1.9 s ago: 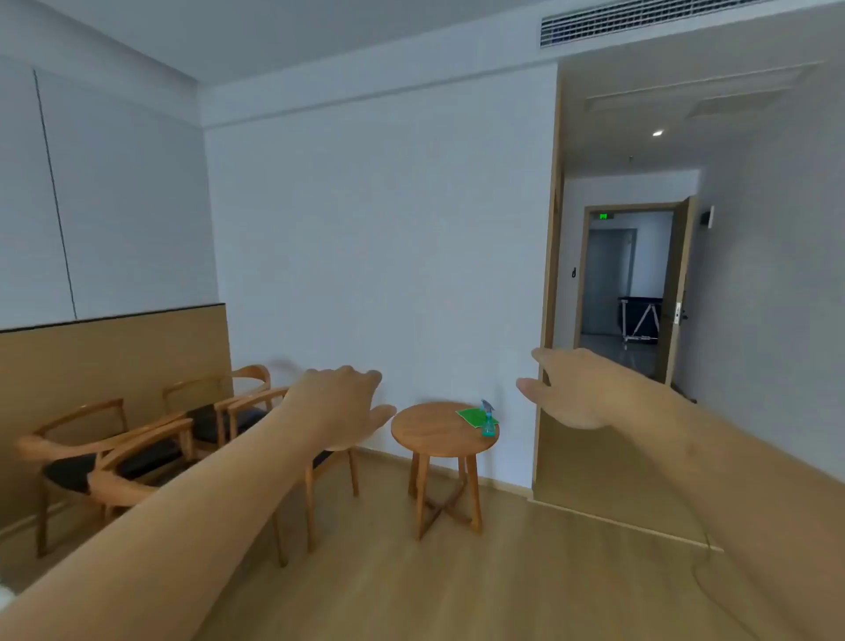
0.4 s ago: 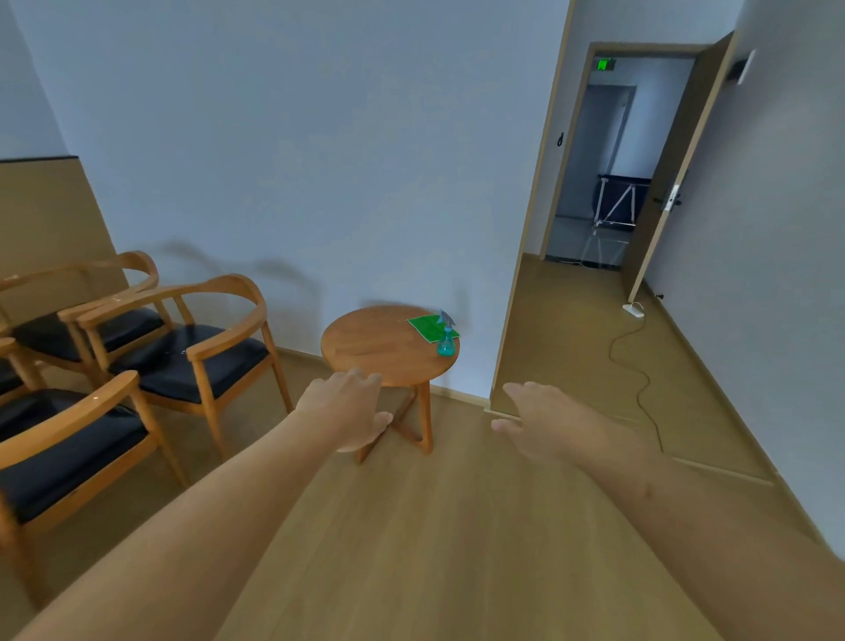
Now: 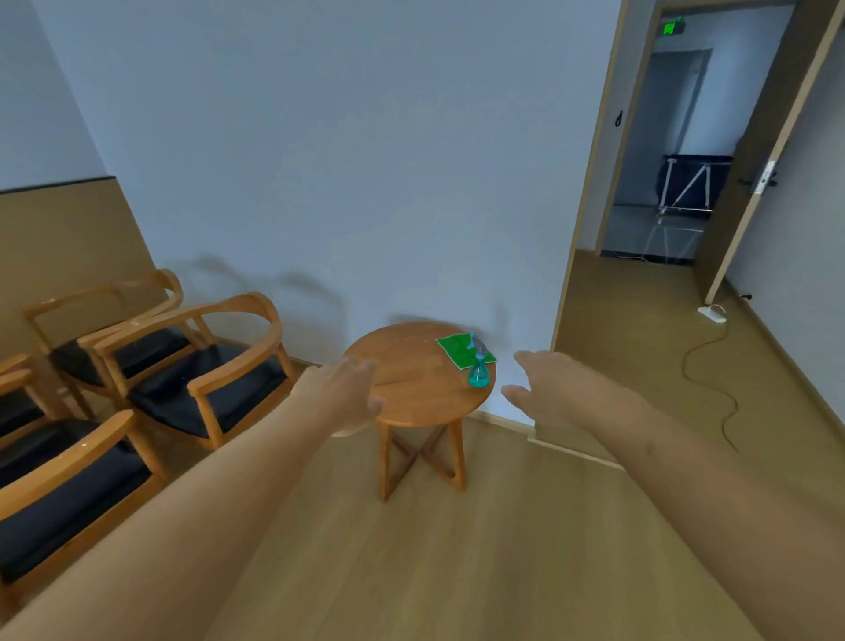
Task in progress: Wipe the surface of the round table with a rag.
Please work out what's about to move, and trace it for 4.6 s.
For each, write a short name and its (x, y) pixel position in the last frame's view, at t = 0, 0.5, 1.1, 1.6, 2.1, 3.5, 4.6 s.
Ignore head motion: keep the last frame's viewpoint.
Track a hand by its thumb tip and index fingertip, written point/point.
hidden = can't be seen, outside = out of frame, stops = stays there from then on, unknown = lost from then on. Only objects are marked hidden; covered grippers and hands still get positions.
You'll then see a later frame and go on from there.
green rag with white trim: (462, 350) (462, 350) (462, 350) (462, 350) (464, 347) (431, 343) (428, 342)
left hand: (385, 395)/(374, 367) (410, 322)/(399, 306) (411, 287)/(404, 278) (420, 322)/(412, 316) (412, 362)/(399, 352) (420, 391)/(401, 362) (420, 391)/(401, 362)
right hand: (502, 382)/(514, 356) (472, 310)/(482, 298) (453, 276)/(459, 271) (455, 307)/(461, 309) (445, 341)/(450, 338) (410, 335)/(417, 329) (406, 333)/(416, 326)

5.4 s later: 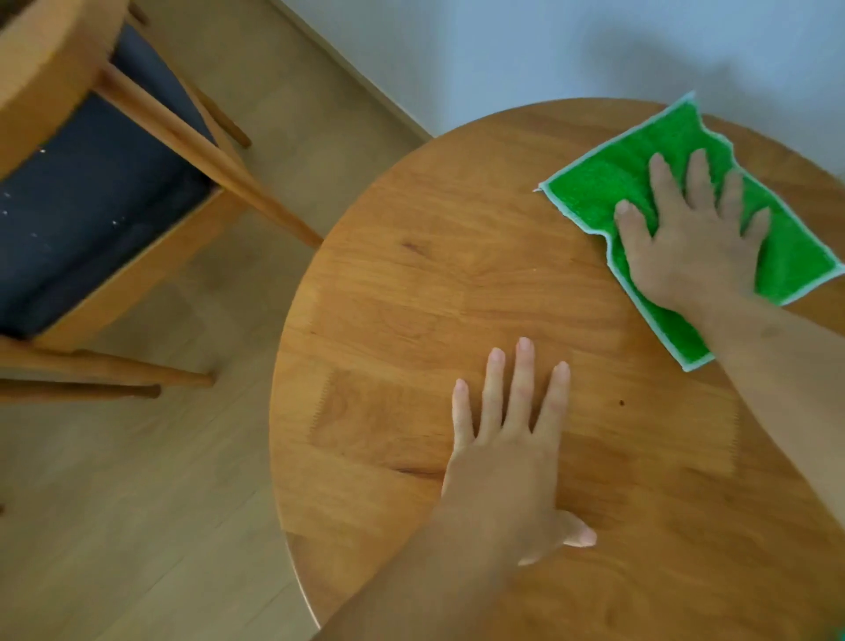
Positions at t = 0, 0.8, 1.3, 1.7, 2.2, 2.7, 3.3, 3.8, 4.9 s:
green rag with white trim: (687, 231) (524, 347) (507, 498) (490, 322) (439, 497) (399, 456) (377, 346) (390, 493) (486, 599)
left hand: (587, 514)/(563, 356) (347, 349)/(333, 298) (344, 352)/(331, 299) (343, 349)/(334, 297) (342, 345)/(336, 302) (298, 344)/(281, 303) (258, 362)/(293, 360) (310, 508)/(328, 436) outside/(553, 542)
right hand: (623, 205)/(660, 157) (449, 340)/(482, 274) (429, 495)/(468, 427) (417, 302)/(446, 246) (346, 538)/(369, 466) (326, 474)/(331, 402) (296, 362)/(309, 293) (302, 545)/(319, 453) outside

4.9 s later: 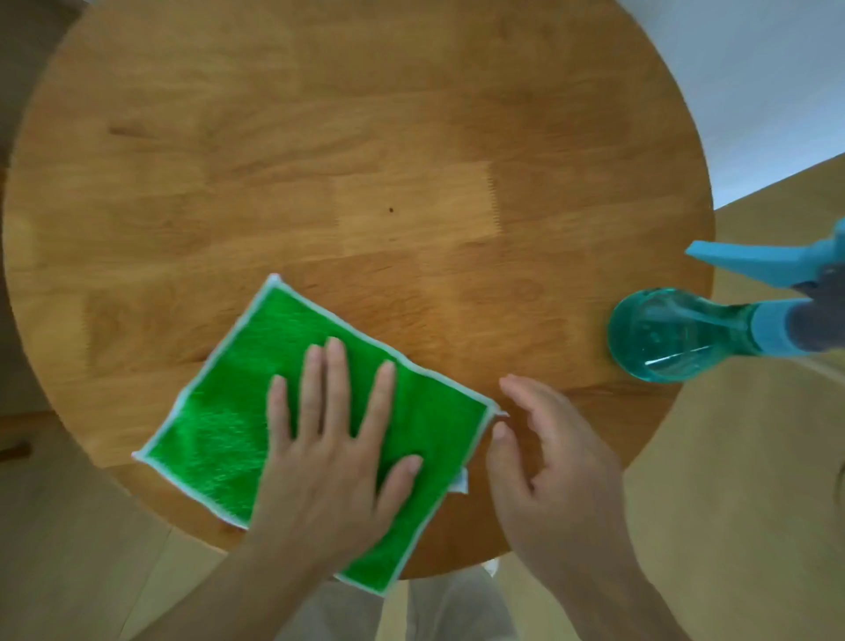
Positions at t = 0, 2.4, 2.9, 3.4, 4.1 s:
green rag with white trim: (323, 430) (463, 460) (269, 463) (126, 342) (121, 194)
teal spray bottle with grey trigger head: (746, 328) hidden hidden (269, 170) (340, 132)
left hand: (414, 446)/(379, 360) (515, 535)/(546, 470) (327, 513)/(332, 424) (162, 347)/(143, 266) (142, 157)/(104, 87)

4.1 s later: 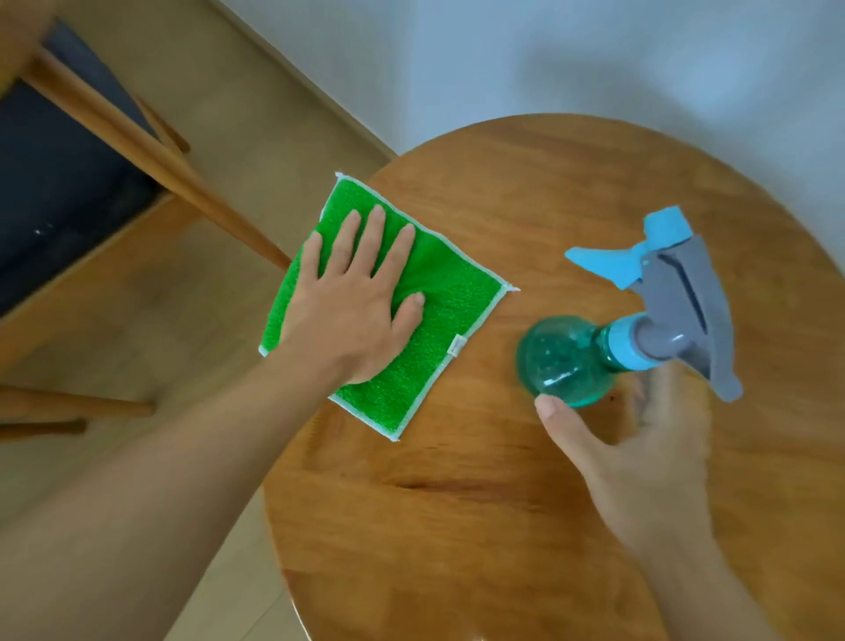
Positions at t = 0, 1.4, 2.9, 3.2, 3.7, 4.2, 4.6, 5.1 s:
green rag with white trim: (383, 304) (465, 228) (640, 183) (594, 179) (772, 265) outside (717, 625) outside
left hand: (422, 287)/(407, 218) (527, 206)/(496, 150) (490, 219)/(455, 171) (485, 222)/(453, 174) (486, 222)/(451, 176) (480, 232)/(454, 190) (476, 353)/(461, 297) (511, 475)/(491, 408)
right hand: (544, 392)/(586, 348) (532, 179)/(520, 143) (555, 138)/(571, 99) (531, 153)/(526, 108) (713, 223)/(726, 186) (789, 434)/(827, 397) (629, 569)/(645, 559) (602, 588)/(616, 534)

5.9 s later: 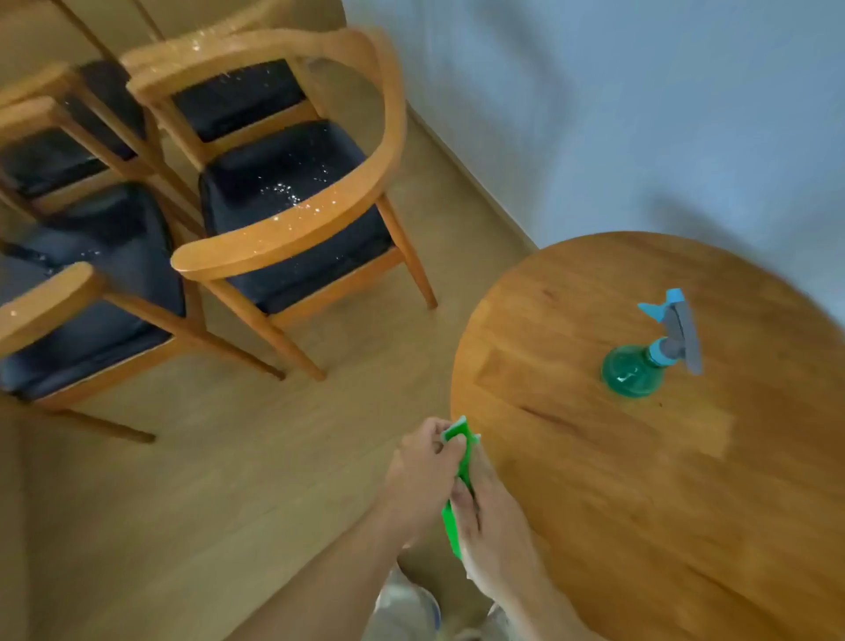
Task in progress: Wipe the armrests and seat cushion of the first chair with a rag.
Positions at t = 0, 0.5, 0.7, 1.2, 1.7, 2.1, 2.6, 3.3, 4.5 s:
green rag with white trim: (457, 482) (210, 414) (158, 373) (141, 233) (165, 221) (193, 241) (236, 246) (264, 237) (363, 178)
left hand: (461, 435)/(467, 439) (194, 336)/(212, 355) (143, 327)/(153, 316) (121, 224)/(110, 185) (137, 176)/(131, 186) (163, 204)/(159, 212) (194, 246)/(202, 238) (223, 231)/(237, 229) (330, 192)/(339, 188)
right hand: (451, 474)/(454, 426) (259, 381)/(243, 384) (208, 341)/(172, 350) (166, 218)/(115, 206) (185, 249)/(197, 252) (220, 249)/(224, 234) (210, 267)/(203, 248) (238, 252)/(236, 235) (339, 177)/(352, 155)

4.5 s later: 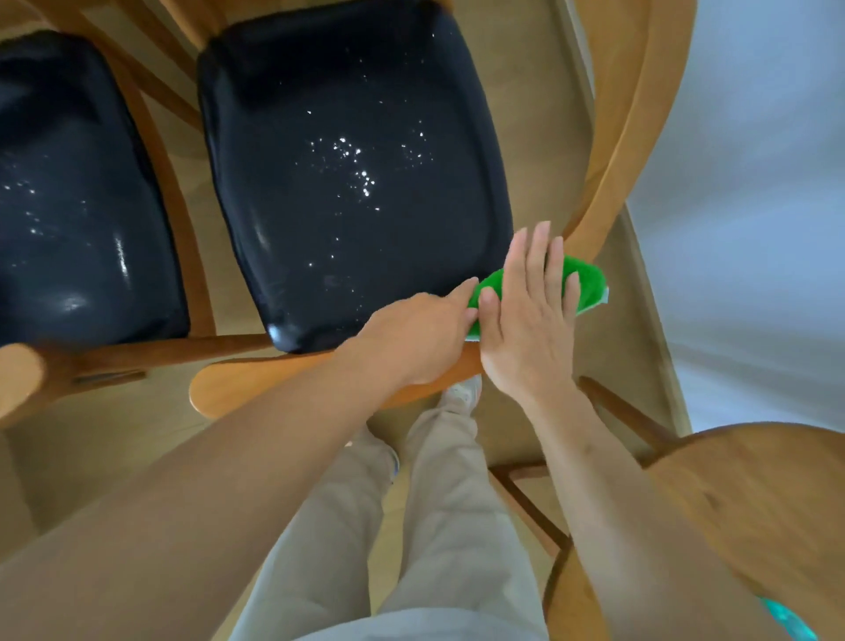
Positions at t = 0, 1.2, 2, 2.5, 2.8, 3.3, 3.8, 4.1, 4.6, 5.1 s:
green rag with white trim: (535, 293) (520, 289) (441, 354) (541, 288) (595, 211) (561, 254) (523, 277) (419, 350) (269, 365) (410, 337)
left hand: (470, 302)/(476, 268) (468, 310)/(486, 280) (409, 373)/(421, 311) (513, 314)/(527, 254) (587, 257)/(579, 222) (550, 301)/(560, 238) (474, 358)/(471, 295) (346, 464)/(344, 393) (205, 406)/(202, 365) (381, 402)/(374, 339)
right hand: (495, 285)/(523, 231) (498, 275)/(544, 227) (457, 334)/(550, 322) (558, 287)/(525, 286) (613, 196)/(593, 204) (571, 236)/(572, 231) (530, 255)/(605, 232) (395, 359)/(447, 311) (225, 367)/(266, 360) (408, 352)/(434, 304)

